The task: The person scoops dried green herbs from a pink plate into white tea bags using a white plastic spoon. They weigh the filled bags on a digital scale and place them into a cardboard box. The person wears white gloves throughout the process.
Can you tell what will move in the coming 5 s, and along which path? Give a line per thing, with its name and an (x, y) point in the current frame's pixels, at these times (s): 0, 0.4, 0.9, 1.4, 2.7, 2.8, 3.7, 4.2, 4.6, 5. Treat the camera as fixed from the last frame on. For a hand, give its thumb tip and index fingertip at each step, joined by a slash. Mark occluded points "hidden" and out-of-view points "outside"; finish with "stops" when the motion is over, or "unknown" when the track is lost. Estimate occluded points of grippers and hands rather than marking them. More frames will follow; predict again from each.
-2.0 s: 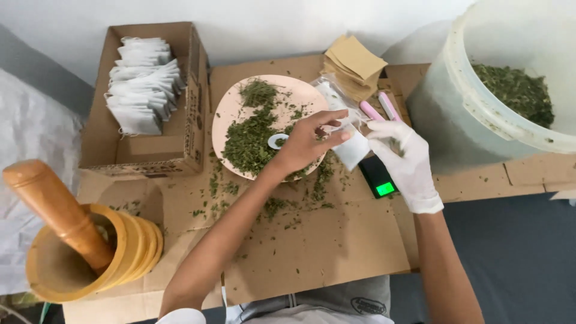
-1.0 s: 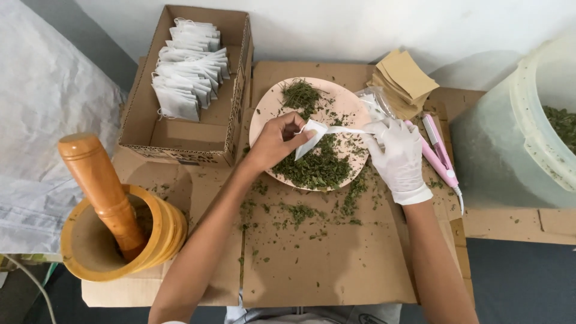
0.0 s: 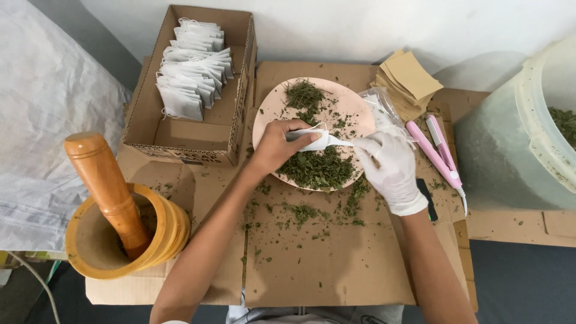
white tea bag: (312, 139) (320, 124) (318, 128) (319, 129) (309, 132) (309, 132) (311, 125) (321, 132) (320, 132) (315, 132)
left hand: (317, 136)/(318, 137) (307, 118)/(311, 115) (306, 120)/(311, 119) (307, 120)/(310, 119) (299, 117)/(302, 119) (299, 117)/(302, 120) (298, 116)/(301, 116) (309, 122)/(314, 123) (307, 121)/(312, 123) (304, 119)/(308, 119)
right hand: (357, 146)/(351, 144) (359, 139)/(354, 139) (353, 141)/(350, 139) (356, 141)/(352, 140) (353, 144)/(348, 141) (353, 146)/(348, 142) (365, 140)/(363, 139) (355, 140)/(351, 138) stops

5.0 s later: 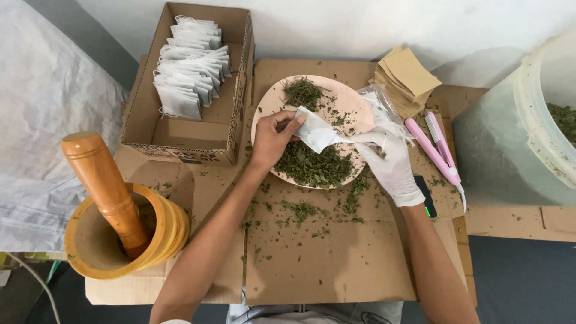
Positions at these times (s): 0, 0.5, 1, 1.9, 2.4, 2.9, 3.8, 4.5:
white tea bag: (314, 130) (299, 116) (333, 114) (342, 154) (358, 149) (364, 156) (400, 171) (429, 184)
white plastic spoon: (341, 140) (345, 133) (333, 145) stops
left hand: (302, 117)/(306, 117) (283, 104)/(289, 109) (314, 124)/(320, 120) (349, 158)/(344, 164) (354, 168)/(354, 148) (353, 172)/(353, 168) (385, 166)/(383, 172) (422, 176)/(411, 177)
right hand: (355, 144)/(351, 140) (364, 139)/(363, 135) (353, 141)/(358, 124) (356, 151)/(361, 153) (379, 155)/(378, 157) (365, 164)/(370, 160) (410, 179)/(415, 175) (443, 188)/(455, 184)

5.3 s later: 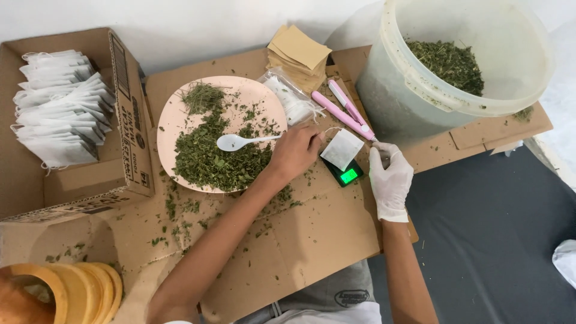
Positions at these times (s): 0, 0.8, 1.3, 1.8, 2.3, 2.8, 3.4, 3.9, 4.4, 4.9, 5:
white tea bag: (342, 149) (342, 148) (282, 127) (193, 126) (36, 119) (10, 133) (33, 153) (38, 157) (39, 160) stops
left hand: (323, 136)/(317, 148) (326, 135)/(326, 125) (270, 118)/(271, 131) (166, 113)/(169, 117) (12, 129)/(14, 124) (34, 154)/(6, 144) (72, 189)/(42, 181) (85, 193)/(34, 201) (89, 193)/(36, 201) (96, 190)/(39, 199) (93, 190)/(37, 199)
right hand: (375, 152)/(375, 145) (358, 145)/(371, 119) (280, 140)/(281, 117) (202, 131)/(203, 126) (54, 120)/(49, 114) (39, 144)/(31, 136) (44, 149)/(41, 142) (46, 150)/(53, 143) (52, 154)/(58, 144) (52, 154)/(56, 145) (50, 157)/(55, 149)

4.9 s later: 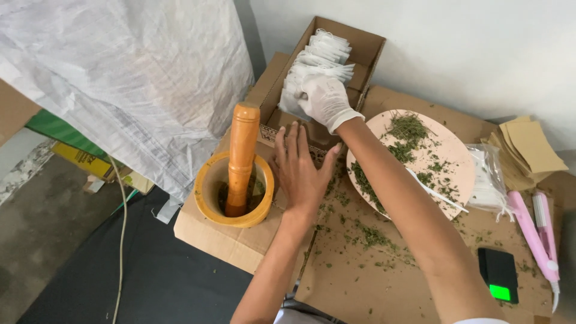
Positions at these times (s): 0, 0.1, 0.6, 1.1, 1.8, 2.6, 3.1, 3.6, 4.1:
left hand: (338, 150)/(302, 130) (336, 148)/(302, 129) (335, 148)/(303, 130) (336, 149)/(303, 131) (332, 148)/(302, 130) (333, 147)/(302, 130) (330, 149)/(306, 131) (329, 148)/(306, 132) (335, 151)/(318, 133)
right hand: (298, 100)/(305, 97) (296, 102)/(303, 99) (302, 103)/(309, 98) (307, 103)/(314, 85) (295, 105)/(319, 81) (294, 106)/(317, 83) (302, 103)/(314, 97) (305, 103)/(315, 94) (338, 95)/(350, 94)

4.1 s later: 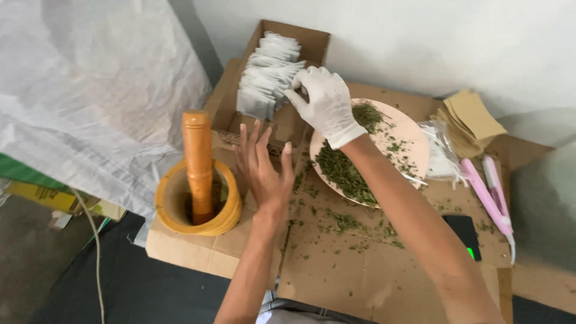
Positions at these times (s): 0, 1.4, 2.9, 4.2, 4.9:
left hand: (288, 145)/(270, 130) (435, 168)/(444, 165) (437, 176)/(439, 168) stops
right hand: (286, 92)/(297, 89) (452, 179)/(454, 176) (450, 174)/(457, 179) (453, 182)/(460, 183) (453, 180)/(459, 183)

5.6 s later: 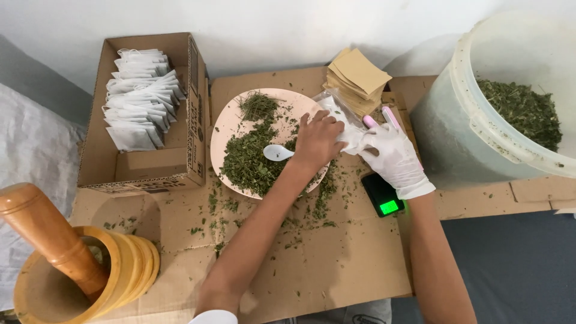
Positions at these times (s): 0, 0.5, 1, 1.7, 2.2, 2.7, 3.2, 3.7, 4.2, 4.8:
white tea bag: (354, 146) (360, 146) (341, 149) (290, 161) (296, 169) (293, 176) (295, 168) (290, 174) (286, 174) (252, 145)
left hand: (343, 145)/(341, 134) (340, 140)/(341, 129) (341, 126)/(333, 146) (295, 167)/(291, 163) (298, 175)/(300, 162) (296, 163)/(305, 164) (304, 183)/(301, 147) (306, 194)/(305, 161) (301, 189)/(300, 160) (265, 155)/(257, 129)
right hand: (352, 150)/(358, 152) (353, 148)/(360, 142) (348, 137)/(357, 124) (305, 173)/(311, 149) (297, 177)/(304, 166) (304, 176)/(302, 171) (299, 186)/(302, 176) (318, 206)/(312, 191) (324, 201)/(303, 169) (316, 159)/(320, 154)

